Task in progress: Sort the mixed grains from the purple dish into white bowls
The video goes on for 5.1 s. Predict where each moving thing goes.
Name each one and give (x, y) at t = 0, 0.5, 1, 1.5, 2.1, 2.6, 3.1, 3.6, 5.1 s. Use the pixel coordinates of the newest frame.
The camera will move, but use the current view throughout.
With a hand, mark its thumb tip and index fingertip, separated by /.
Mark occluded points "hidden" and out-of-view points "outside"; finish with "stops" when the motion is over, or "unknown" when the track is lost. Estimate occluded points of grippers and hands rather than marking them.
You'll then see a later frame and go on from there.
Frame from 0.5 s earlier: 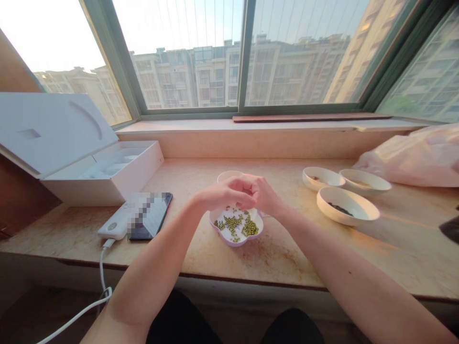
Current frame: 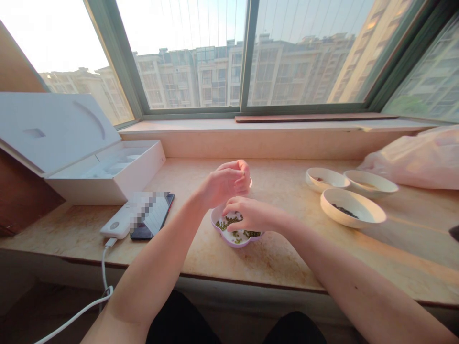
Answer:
pinch of green mung beans: (244, 174) (241, 165) (235, 178) hidden hidden hidden hidden hidden hidden
pinch of green mung beans: hidden hidden hidden (226, 225) (225, 211) (245, 186) (248, 184) (243, 176) hidden
left hand: (247, 175)/(239, 178) (245, 166)/(237, 171) (235, 182)/(236, 185) (233, 180)/(235, 180) (232, 180)/(235, 183) (247, 197)/(244, 198) (244, 198)/(245, 197) (242, 227)/(250, 217) (257, 217)/(252, 220)
right hand: (228, 231)/(223, 224) (226, 233)/(220, 225) (225, 229)/(221, 230) (228, 226)/(224, 230) (222, 215)/(226, 217) (246, 187)/(247, 197) (248, 185)/(249, 195) (238, 179)/(242, 177) (239, 187)/(237, 184)

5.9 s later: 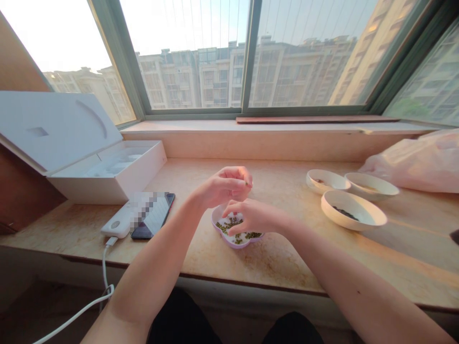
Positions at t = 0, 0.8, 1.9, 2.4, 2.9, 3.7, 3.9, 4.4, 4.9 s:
pinch of green mung beans: (246, 183) (236, 165) hidden hidden hidden hidden hidden hidden hidden
pinch of green mung beans: hidden hidden (223, 222) (236, 203) (254, 194) (246, 177) (246, 176) hidden hidden
pinch of green mung beans: hidden hidden hidden hidden hidden hidden hidden (244, 223) (259, 216)
left hand: (250, 186)/(243, 187) (243, 167)/(241, 173) (232, 182)/(234, 188) (242, 195)/(240, 195) (250, 209)/(245, 204) (239, 233)/(247, 224) (242, 232)/(245, 229) (243, 226)/(238, 228) (259, 224)/(250, 222)
right hand: (229, 235)/(223, 223) (226, 237)/(217, 231) (224, 225)/(225, 228) (234, 209)/(234, 204) (252, 201)/(259, 190) (244, 183)/(250, 180) (242, 178)/(246, 177) (247, 181)/(242, 180) (248, 179)/(244, 179)

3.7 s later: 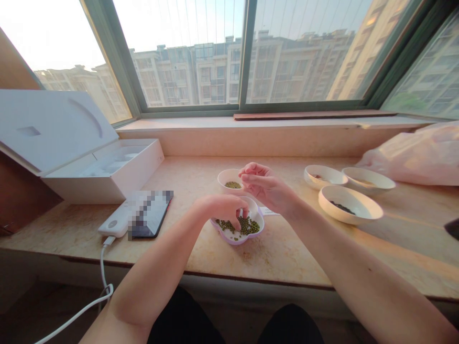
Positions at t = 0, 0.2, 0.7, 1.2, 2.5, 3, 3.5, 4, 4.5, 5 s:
pinch of green mung beans: hidden hidden (242, 220) (256, 212) (246, 166) (232, 172) hidden hidden hidden hidden
pinch of green mung beans: hidden hidden hidden hidden hidden hidden (226, 219) (225, 200) (242, 183) (247, 185)
left hand: (237, 229)/(245, 221) (240, 229)/(243, 226) (241, 223)/(236, 225) (257, 220)/(247, 218) (251, 168)/(240, 174) (230, 175)/(232, 179) (231, 176)/(233, 178) (231, 175)/(233, 178) (241, 194)/(244, 193) (249, 216)/(251, 213)
right hand: (241, 179)/(247, 176) (240, 174)/(243, 173) (245, 177)/(240, 176) (246, 176)/(242, 176) (229, 239)/(217, 223) (232, 224)/(228, 229) (231, 221)/(230, 227) (222, 202)/(229, 208) (242, 184)/(243, 191) (248, 186)/(248, 191)

